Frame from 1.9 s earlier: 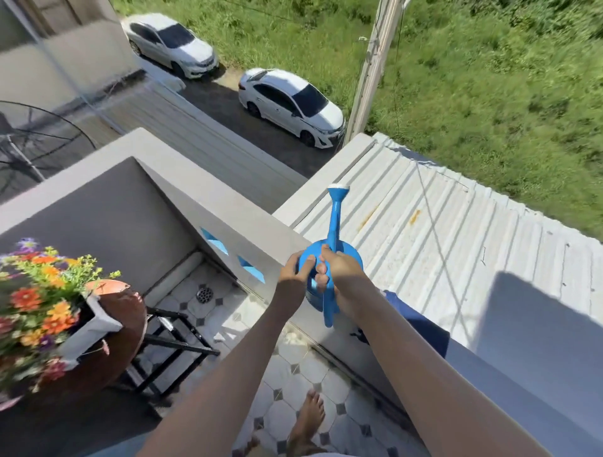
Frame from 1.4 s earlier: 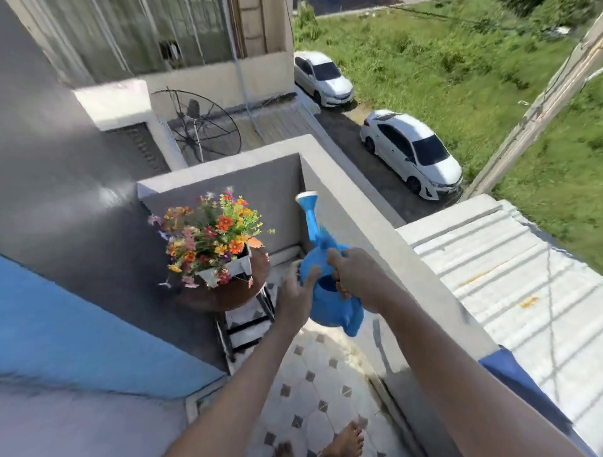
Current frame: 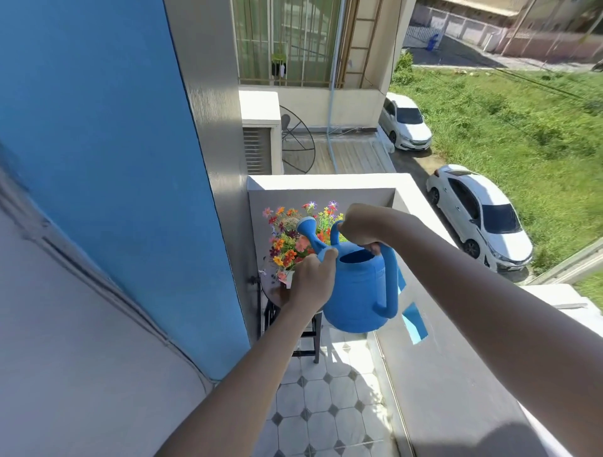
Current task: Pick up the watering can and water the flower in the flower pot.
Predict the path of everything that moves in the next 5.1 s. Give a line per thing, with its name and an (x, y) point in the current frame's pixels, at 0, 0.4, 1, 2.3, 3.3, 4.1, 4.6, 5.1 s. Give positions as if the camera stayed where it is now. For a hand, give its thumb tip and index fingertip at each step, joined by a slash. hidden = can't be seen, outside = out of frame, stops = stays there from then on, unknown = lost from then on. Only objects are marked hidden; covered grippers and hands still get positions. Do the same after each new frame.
blue watering can: (356, 285) (383, 286) (392, 277) (364, 321) (392, 306) (381, 279) (445, 295) (575, 377)
left hand: (333, 247)/(330, 273) (364, 247)/(359, 270) (372, 236)/(369, 260) (338, 279)/(336, 305) (369, 262)/(363, 282) (370, 242)/(363, 253) (456, 267)/(445, 277) (589, 345)/(577, 357)

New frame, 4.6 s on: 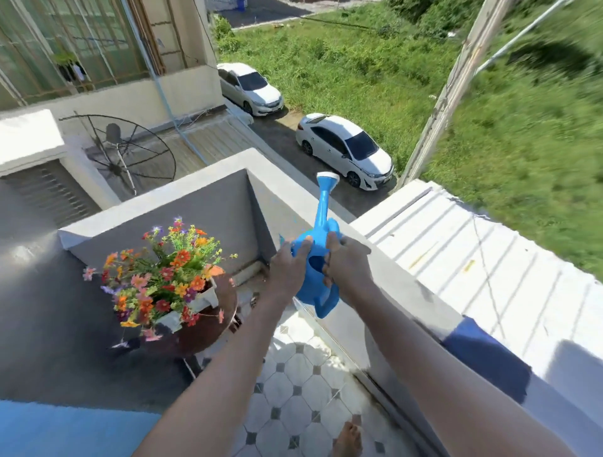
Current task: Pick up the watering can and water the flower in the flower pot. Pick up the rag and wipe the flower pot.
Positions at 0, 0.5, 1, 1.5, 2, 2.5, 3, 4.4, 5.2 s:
blue watering can: (316, 264) (427, 273) (429, 281) (414, 296) stops
dark blue rag: (488, 356) (488, 356) (488, 356) (488, 356) (477, 360) (483, 359) (394, 341) (253, 277) (210, 215)
white flower pot with colorful flowers: (165, 287) (165, 287) (165, 287) (165, 287) (165, 287) (165, 287) (165, 287) (174, 300) (155, 245)
left hand: (308, 237)/(306, 249) (428, 245)/(426, 257) (437, 250)/(439, 261) (447, 233)/(441, 236) (488, 337)/(475, 328) (486, 351)/(479, 354) (399, 332)/(402, 340) (219, 299)/(226, 288) (178, 252)/(180, 250)
right hand: (331, 233)/(324, 250) (436, 251)/(426, 260) (453, 260)/(443, 267) (473, 267)/(460, 276) (501, 365)/(498, 346) (498, 370)/(507, 348) (411, 346)/(406, 338) (256, 255)/(255, 258) (203, 210)/(204, 204)

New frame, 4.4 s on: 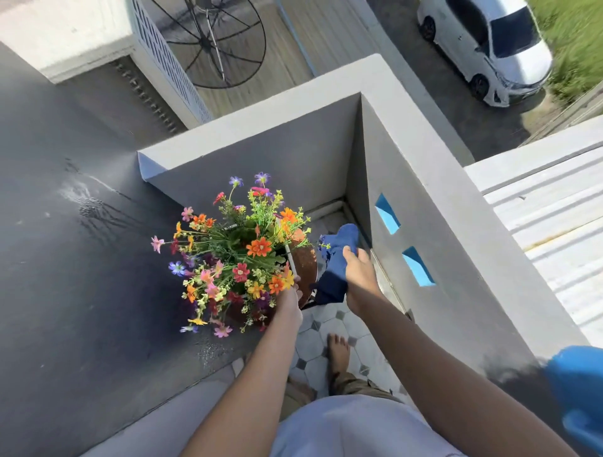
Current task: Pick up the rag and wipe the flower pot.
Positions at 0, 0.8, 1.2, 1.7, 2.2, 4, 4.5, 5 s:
dark blue rag: (335, 264) (295, 191) (284, 225) (307, 258) (319, 183) (355, 148) (363, 195) (370, 240)
white flower pot with colorful flowers: (243, 256) (224, 204) (200, 183) (199, 169) (214, 159) (245, 159) (252, 164) (270, 169)
left hand: (291, 290)/(301, 278) (248, 259)/(250, 264) (242, 248)/(249, 253) (237, 241)/(234, 250) (261, 243)/(269, 256) (244, 239)/(248, 254) (220, 236)/(231, 255) (234, 225)/(237, 242)
right hand: (347, 249)/(344, 250) (287, 194)/(289, 178) (273, 228)/(269, 229) (304, 241)/(309, 236) (311, 183)/(314, 168) (350, 141)/(343, 129) unknown

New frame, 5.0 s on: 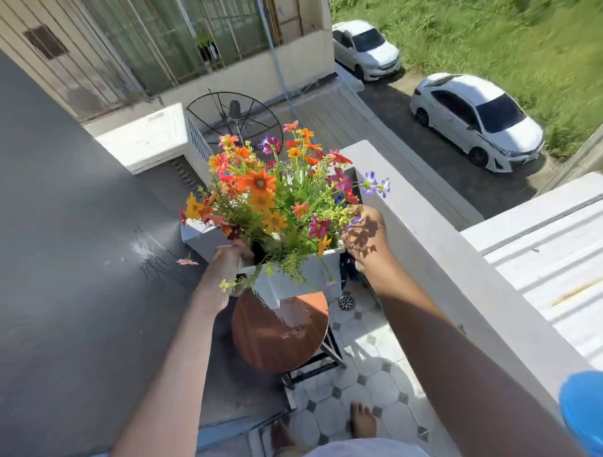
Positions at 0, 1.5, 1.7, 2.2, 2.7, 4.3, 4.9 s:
dark blue rag: (349, 264) (307, 204) (296, 228) (298, 226) (324, 215) (334, 247) (342, 242)
white flower pot with colorful flowers: (281, 226) (238, 201) (230, 202) (233, 200) (242, 209) (253, 206) (268, 207)
left hand: (251, 259)/(253, 267) (265, 250)/(276, 258) (250, 249)/(256, 249) (262, 261)/(268, 259) (262, 259)/(270, 261) (230, 259)/(235, 263) (226, 265)/(238, 272)
right hand: (347, 230)/(355, 225) (293, 222)/(293, 213) (289, 259)/(288, 252) (297, 226)/(295, 217) (322, 221)/(324, 213) (315, 212)/(317, 222) (325, 201)/(324, 210)

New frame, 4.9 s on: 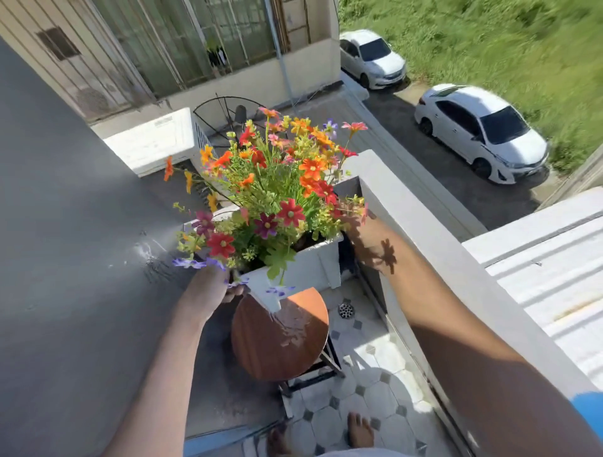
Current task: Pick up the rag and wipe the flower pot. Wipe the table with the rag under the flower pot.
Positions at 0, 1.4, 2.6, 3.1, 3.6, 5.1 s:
dark blue rag: (346, 254) (324, 208) (331, 263) (330, 282) (328, 309) (254, 335)
white flower pot with colorful flowers: (273, 217) (246, 210) (252, 227) (255, 244) (248, 245) (193, 236)
left hand: (229, 273)/(241, 281) (261, 265)/(266, 272) (241, 287)/(234, 299) (208, 299)/(214, 304) (218, 279)/(219, 295) (195, 266)/(198, 268)
right hand: (330, 212)/(329, 221) (316, 216)/(320, 198) (331, 237)/(330, 228) unknown

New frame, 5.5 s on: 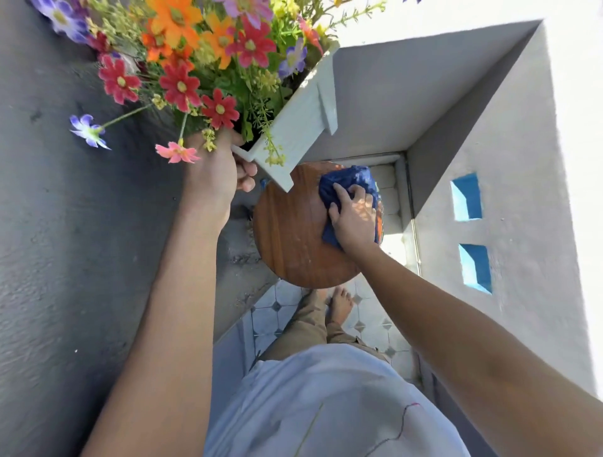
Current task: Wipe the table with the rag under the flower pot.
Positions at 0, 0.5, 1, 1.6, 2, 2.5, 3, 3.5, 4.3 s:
dark blue rag: (347, 196) (334, 211) (325, 173) (279, 242) (339, 187) (291, 276) (360, 233) (302, 247) (351, 201)
white flower pot with colorful flowers: (231, 75) (233, 76) (235, 86) (231, 103) (235, 105) (236, 115) (240, 115) (240, 112) (234, 110)
left hand: (233, 143)/(243, 151) (233, 135)/(241, 143) (230, 127)/(238, 135) (233, 141)/(257, 149) (238, 146)/(251, 157) (240, 151)/(249, 158) (242, 151)/(256, 161) (243, 144)/(255, 155) (238, 146)/(248, 158)
right hand: (334, 205)/(339, 187) (321, 225)/(320, 205) (312, 181)/(316, 160) (277, 261)/(265, 243) (328, 195)/(331, 173) (290, 298)/(280, 278) (353, 242)/(353, 224) (292, 262)/(286, 244) (341, 207)/(342, 190)

